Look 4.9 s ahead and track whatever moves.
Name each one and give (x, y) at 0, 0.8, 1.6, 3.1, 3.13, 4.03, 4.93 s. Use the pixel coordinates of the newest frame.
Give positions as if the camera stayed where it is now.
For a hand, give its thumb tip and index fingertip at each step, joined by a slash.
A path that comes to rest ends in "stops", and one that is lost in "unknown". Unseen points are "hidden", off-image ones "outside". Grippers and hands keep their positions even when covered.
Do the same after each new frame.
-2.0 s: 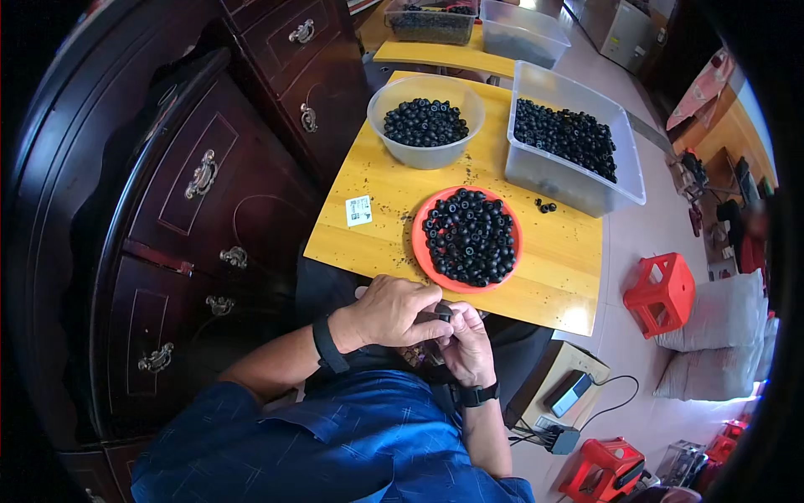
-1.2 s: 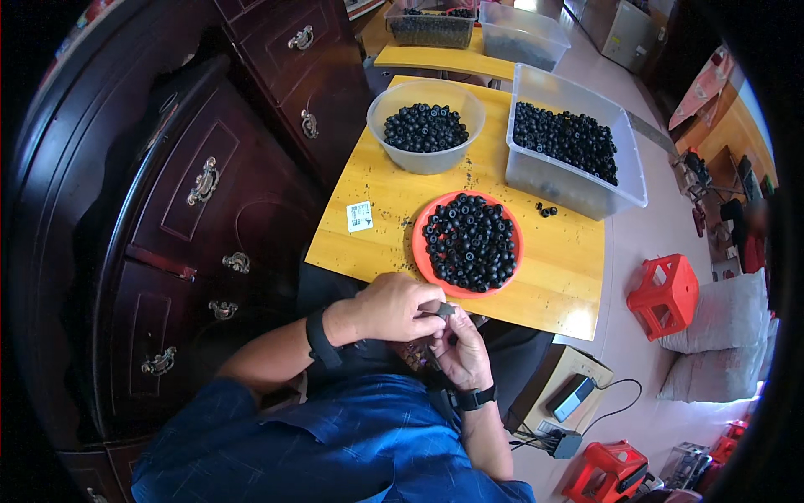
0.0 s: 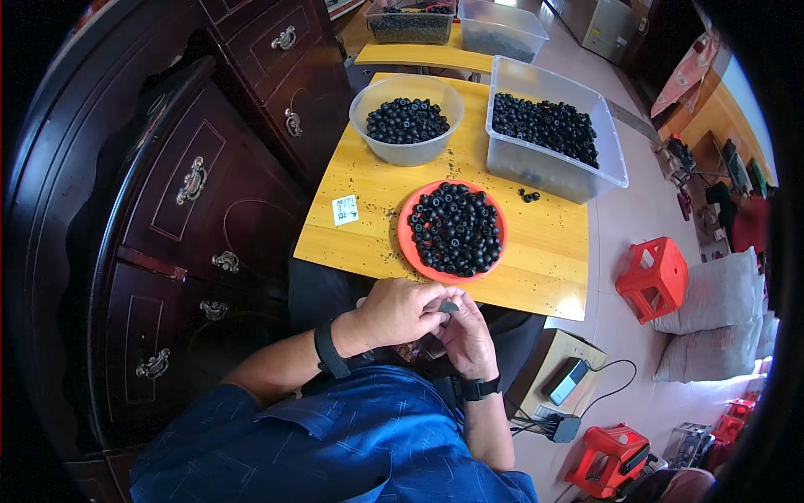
small metal trimming blade: (447, 307) (440, 302) (440, 299) (419, 176) (418, 179) (412, 241) (415, 241)
left hand: (441, 314)/(444, 300) (448, 323)/(430, 300) (452, 319)/(429, 298) (425, 193)/(409, 186) (424, 177)/(407, 169) (417, 252)/(400, 256) (419, 253)/(401, 258)
right hand: (463, 295)/(444, 290) (464, 300)/(454, 293) (460, 302)/(451, 294) (462, 298)/(464, 293) (466, 296)/(468, 291) (424, 254)/(455, 224) (453, 243)/(465, 228)

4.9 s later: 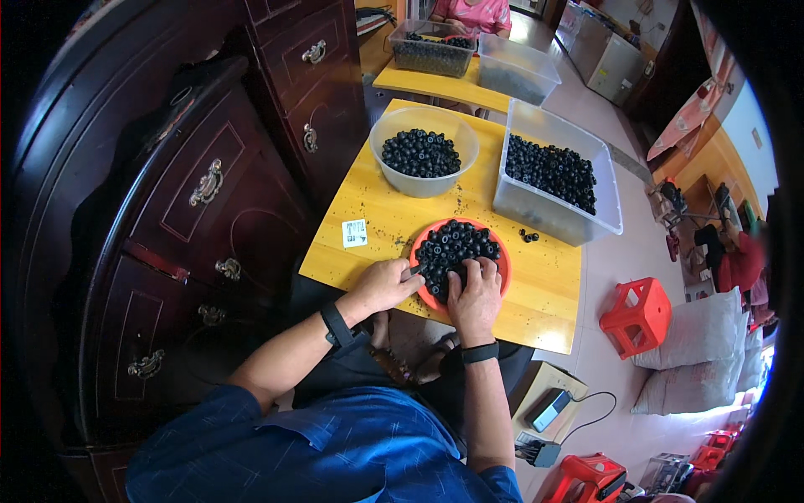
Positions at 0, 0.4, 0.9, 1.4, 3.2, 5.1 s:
right hand: (454, 274)/(467, 262) (452, 275)/(467, 263) (457, 274)/(466, 268) (466, 267)/(470, 266) (463, 268)/(474, 266) (479, 260)/(481, 264)

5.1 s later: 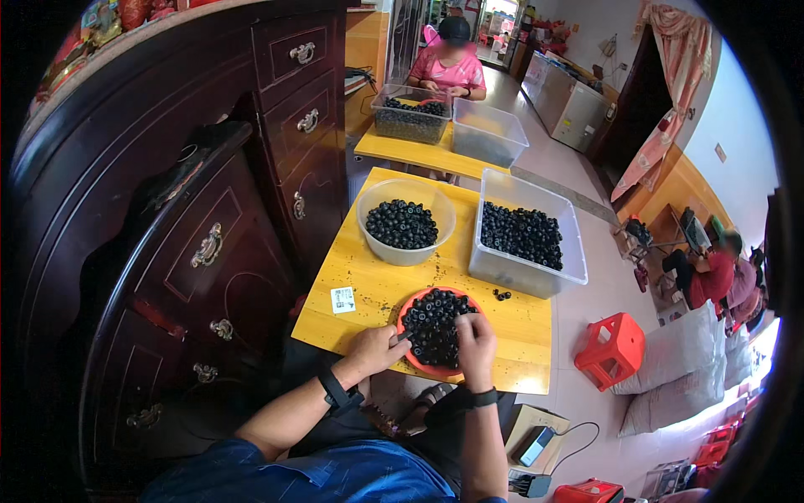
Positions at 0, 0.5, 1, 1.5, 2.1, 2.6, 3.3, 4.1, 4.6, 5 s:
small metal trimming blade: (403, 336) (396, 332) hidden hidden (420, 378) stops
handful of black plastic caps: hidden (496, 374) (437, 372) (438, 377) (426, 402) (428, 407) (432, 412) (440, 406) (437, 410) (435, 411)
left hand: (408, 346)/(389, 347) (404, 345)/(388, 341) (432, 388)/(429, 368) (427, 389)/(425, 376) (420, 382)/(420, 371) (425, 385)/(424, 375) (427, 376)/(428, 374) (424, 383)/(420, 371) (426, 392)/(425, 373) (430, 395)/(422, 376)
right hand: (458, 320)/(460, 324) (515, 352)/(507, 347) (455, 353)/(444, 349) (453, 356)/(443, 355) (434, 370)/(416, 373) (438, 372)/(419, 372) (436, 376)/(431, 375) (448, 374)/(441, 371) (443, 375)/(438, 378) (436, 378)/(435, 380)

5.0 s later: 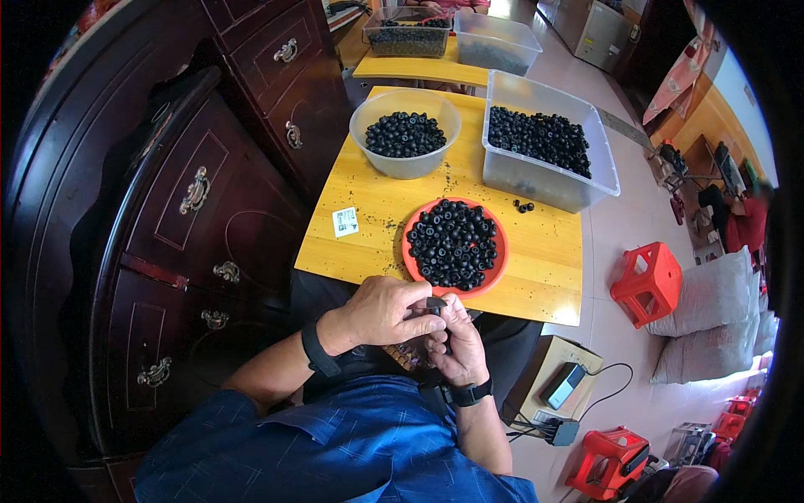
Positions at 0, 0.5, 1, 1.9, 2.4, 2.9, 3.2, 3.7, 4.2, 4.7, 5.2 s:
small metal trimming blade: (435, 303) (435, 302) (434, 307) (411, 152) (437, 299) (435, 297) (430, 294) (434, 296) (425, 295) (428, 301) (430, 305)
handful of black plastic caps: (447, 343) (448, 343) (447, 343) (431, 332) hidden hidden hidden (435, 341) stops
small black plastic cap: (436, 309) (437, 309) (463, 312) hidden hidden hidden hidden hidden hidden hidden hidden
left hand: (439, 324)/(430, 301) (442, 321)/(428, 303) (444, 323)/(418, 309) (415, 182)/(411, 150) (436, 315)/(424, 302) (426, 309)/(423, 297) (422, 305)/(428, 289) (431, 311)/(426, 300) (425, 307)/(429, 296) (434, 319)/(425, 294) (436, 318)/(421, 301)
right hand: (448, 304)/(447, 306) (450, 304)/(449, 306) (449, 303)/(449, 308) (424, 308)/(416, 313) (417, 313)/(409, 314) (419, 314)/(412, 305) (424, 304)/(411, 308) (436, 301)/(424, 301) (448, 300)/(434, 295) (446, 300)/(434, 299) (447, 299)/(438, 301)

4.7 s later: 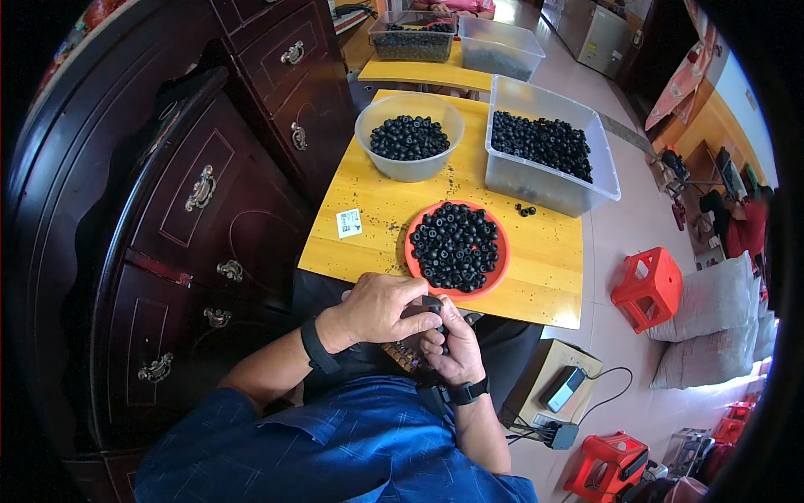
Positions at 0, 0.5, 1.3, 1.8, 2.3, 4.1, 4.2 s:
small metal trimming blade: (430, 302) (432, 305) (433, 298) (436, 302) (433, 300) (440, 316) (440, 316)
right hand: (448, 301)/(436, 300) (449, 300)/(439, 302) (454, 298)/(442, 302) (454, 297)/(443, 301) (449, 301)/(439, 305) (453, 295)/(426, 284) (453, 295)/(426, 284)

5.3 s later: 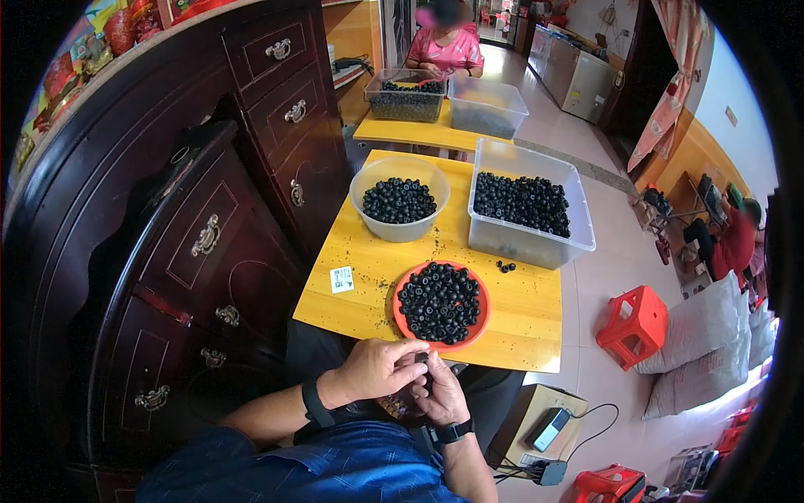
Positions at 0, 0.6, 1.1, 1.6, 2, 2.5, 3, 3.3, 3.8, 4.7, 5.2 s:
small metal trimming blade: hidden hidden (414, 349) (422, 353) (422, 354) (423, 353) (423, 352) (427, 349) (430, 322) hidden hidden
handful of black plastic caps: (427, 384) (430, 382) (433, 383) (432, 384) (432, 384) (430, 384) (432, 381) (429, 378) (433, 368) (422, 374) (427, 378)
left hand: (423, 368)/(427, 349) (420, 369)/(430, 350) (420, 368)/(412, 348) (432, 375)/(418, 349) (432, 372)/(424, 345) (432, 371)/(418, 350) (428, 366)/(423, 347) (423, 356)/(420, 344) (424, 330)/(426, 310) (411, 355)/(415, 346) (414, 360)/(425, 343)
right hand: (437, 352)/(420, 353) (436, 352)/(422, 353) (448, 351)/(433, 353) (443, 353)/(433, 350) (440, 353)/(435, 355) (437, 352)/(432, 356) (445, 347)/(433, 348) (438, 347)/(425, 346) (444, 343)/(428, 338) (428, 350)/(414, 348) (428, 353)/(418, 345)

